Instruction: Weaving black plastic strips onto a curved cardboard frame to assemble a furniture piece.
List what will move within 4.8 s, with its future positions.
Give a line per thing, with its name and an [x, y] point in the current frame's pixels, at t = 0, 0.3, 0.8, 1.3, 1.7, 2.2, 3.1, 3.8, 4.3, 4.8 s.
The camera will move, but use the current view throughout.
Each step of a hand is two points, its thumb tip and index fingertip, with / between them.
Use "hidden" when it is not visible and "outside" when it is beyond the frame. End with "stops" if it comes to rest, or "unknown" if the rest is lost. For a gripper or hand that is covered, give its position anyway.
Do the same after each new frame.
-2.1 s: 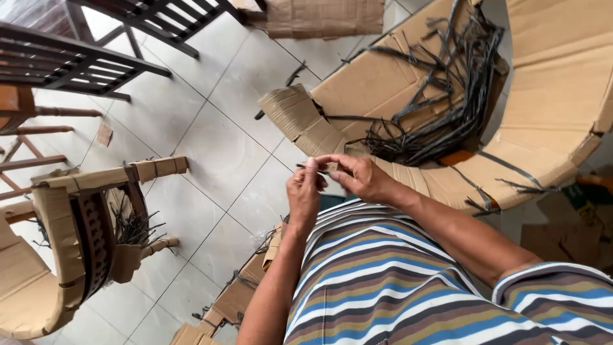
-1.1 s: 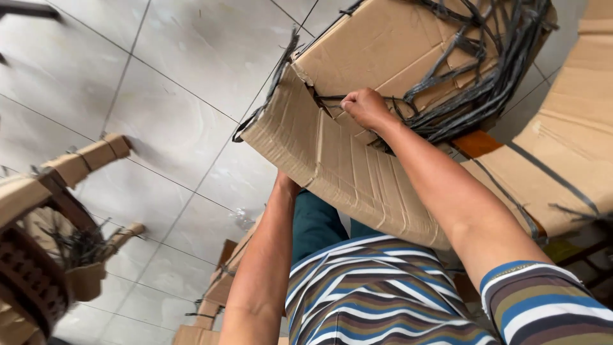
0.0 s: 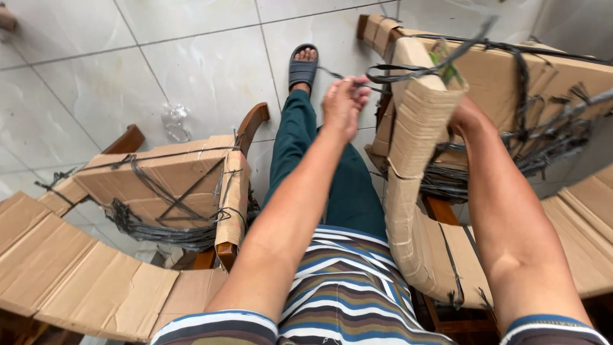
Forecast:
black plastic strip: [358, 84] [363, 99] [452, 153] [419, 170] [438, 148] [425, 131] [447, 136] [412, 161] [404, 155] [414, 150]
left hand: [354, 79]/[352, 81] [302, 78]/[303, 81] [406, 147]/[407, 147] [419, 152]/[411, 162] [441, 152]/[432, 154] [426, 135]/[410, 145] [461, 126]/[433, 118] [407, 184]/[405, 149] [402, 158]/[398, 146] [404, 152]/[398, 145]
right hand: [414, 106]/[407, 104] [460, 111]/[453, 121] [502, 177]/[475, 182] [451, 196]/[439, 199] [472, 177]/[462, 176] [448, 178]/[470, 146] [422, 165]/[414, 165] [419, 171]/[405, 168] [423, 173]/[409, 173] [429, 162]/[422, 154]

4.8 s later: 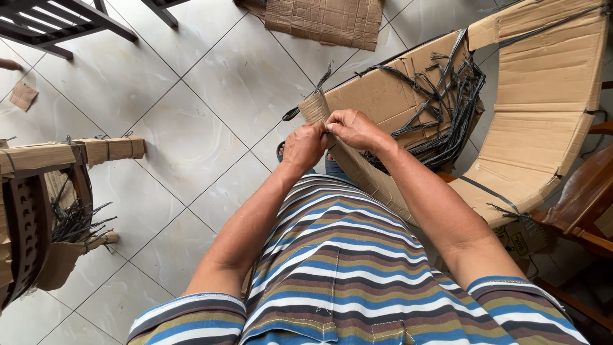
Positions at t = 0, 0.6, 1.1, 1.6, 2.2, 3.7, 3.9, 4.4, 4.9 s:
black plastic strip: [326, 131] [323, 141] [322, 145] [324, 136] [338, 131] [333, 124] [331, 121] [333, 123] [313, 121]
left hand: [325, 137]/[322, 136] [319, 145]/[318, 149] [321, 139]/[322, 146] [310, 139]/[313, 152] [320, 125]/[325, 133] [333, 127]/[332, 126] [333, 128]/[332, 127] [325, 117]/[323, 109] [312, 126]/[306, 122]
right hand: [329, 129]/[329, 130] [326, 137]/[322, 139] [330, 140]/[326, 144] [337, 126]/[336, 128] [357, 126]/[356, 128] [341, 120]/[337, 120] [329, 130]/[326, 113] [344, 114]/[342, 125] [317, 117]/[325, 126]

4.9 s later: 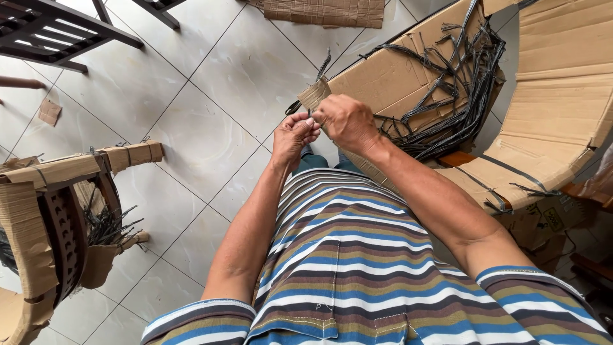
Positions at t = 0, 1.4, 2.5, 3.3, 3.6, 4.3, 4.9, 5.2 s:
black plastic strip: [312, 115] [331, 113] [325, 107] [327, 110] [327, 110] [331, 112] [325, 112] [322, 111]
left hand: [312, 120]/[307, 115] [328, 111]/[334, 108] [324, 100]/[332, 101] [320, 103]/[326, 110] [322, 104]/[325, 113] [325, 105]/[329, 114] [323, 103]/[322, 108] [317, 107]/[315, 99]
right hand: [314, 112]/[324, 120] [330, 100]/[335, 108] [331, 106]/[328, 106] [337, 94]/[336, 99] [332, 92]/[337, 91] [339, 95]/[336, 85] [335, 107]/[329, 104] [327, 109]/[327, 110]

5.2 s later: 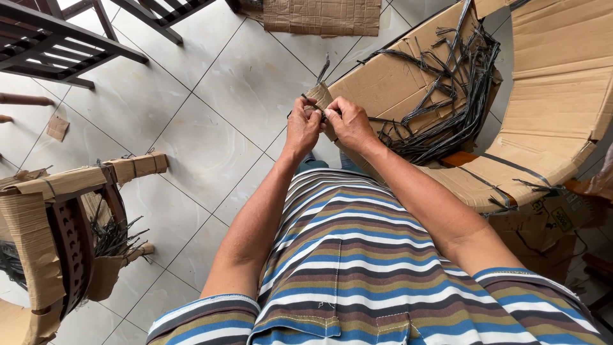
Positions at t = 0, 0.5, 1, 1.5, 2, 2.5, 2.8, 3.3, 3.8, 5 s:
left hand: [318, 111]/[316, 103] [324, 120]/[315, 101] [326, 123]/[320, 99] [324, 122]/[316, 97] [322, 121]/[317, 98] [318, 118]/[301, 106] [318, 116]/[314, 107] [325, 134]/[319, 128] [314, 133]/[313, 138] [330, 119]/[333, 117]
right hand: [327, 112]/[327, 113] [325, 113]/[326, 112] [333, 110]/[332, 108] [328, 115]/[326, 113] [327, 114]/[327, 114] [322, 112]/[323, 115] [339, 91]/[335, 103] [340, 90]/[335, 101] [330, 92]/[329, 104] [331, 98]/[320, 87]

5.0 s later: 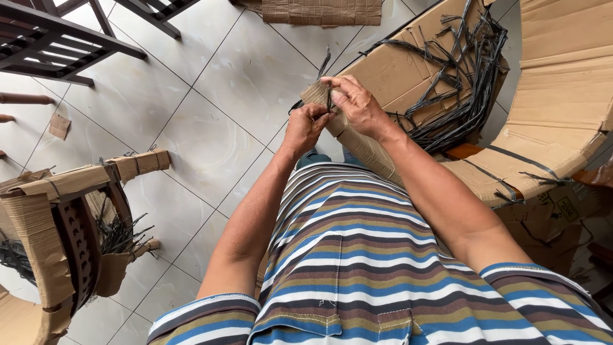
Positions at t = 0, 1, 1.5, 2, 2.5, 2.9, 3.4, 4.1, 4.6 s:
left hand: [332, 115]/[335, 112] [321, 104]/[325, 106] [326, 118]/[318, 96] [323, 121]/[319, 97] [321, 116]/[321, 112] [329, 120]/[324, 115] [321, 117]/[319, 120] [296, 135]/[290, 134] [329, 152]/[323, 148]
right hand: [332, 94]/[321, 83] [328, 113]/[331, 113] [330, 110]/[325, 106] [328, 114]/[322, 112] [328, 112]/[327, 117] [330, 110]/[328, 113] [330, 109]/[330, 110] [361, 124]/[359, 123] [370, 146]/[368, 141]

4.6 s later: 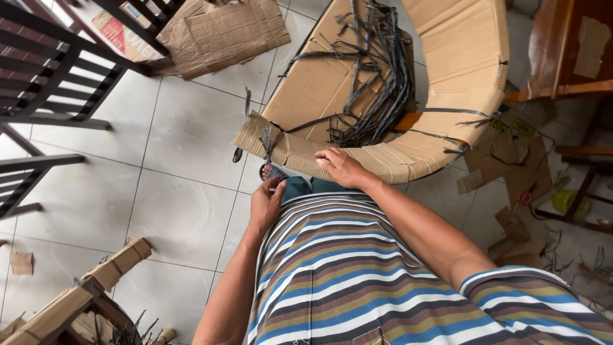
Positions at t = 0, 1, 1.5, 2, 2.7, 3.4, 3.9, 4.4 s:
black plastic strip: hidden hidden hidden [339, 119] [398, 124] [389, 167] [386, 95] [360, 145]
left hand: [285, 182]/[280, 179] [303, 156]/[289, 167] [297, 159]/[279, 174] [296, 155]/[277, 175] [329, 150]/[305, 159] [344, 180]/[355, 193] [344, 194]/[344, 193] [353, 197]/[357, 202]
right hand: [318, 161]/[316, 156] [389, 154]/[383, 158] [348, 134]/[346, 133] [338, 124]/[347, 125] [402, 128]/[395, 125] [414, 151]/[413, 158] [393, 95]/[396, 99] [367, 137]/[356, 146]

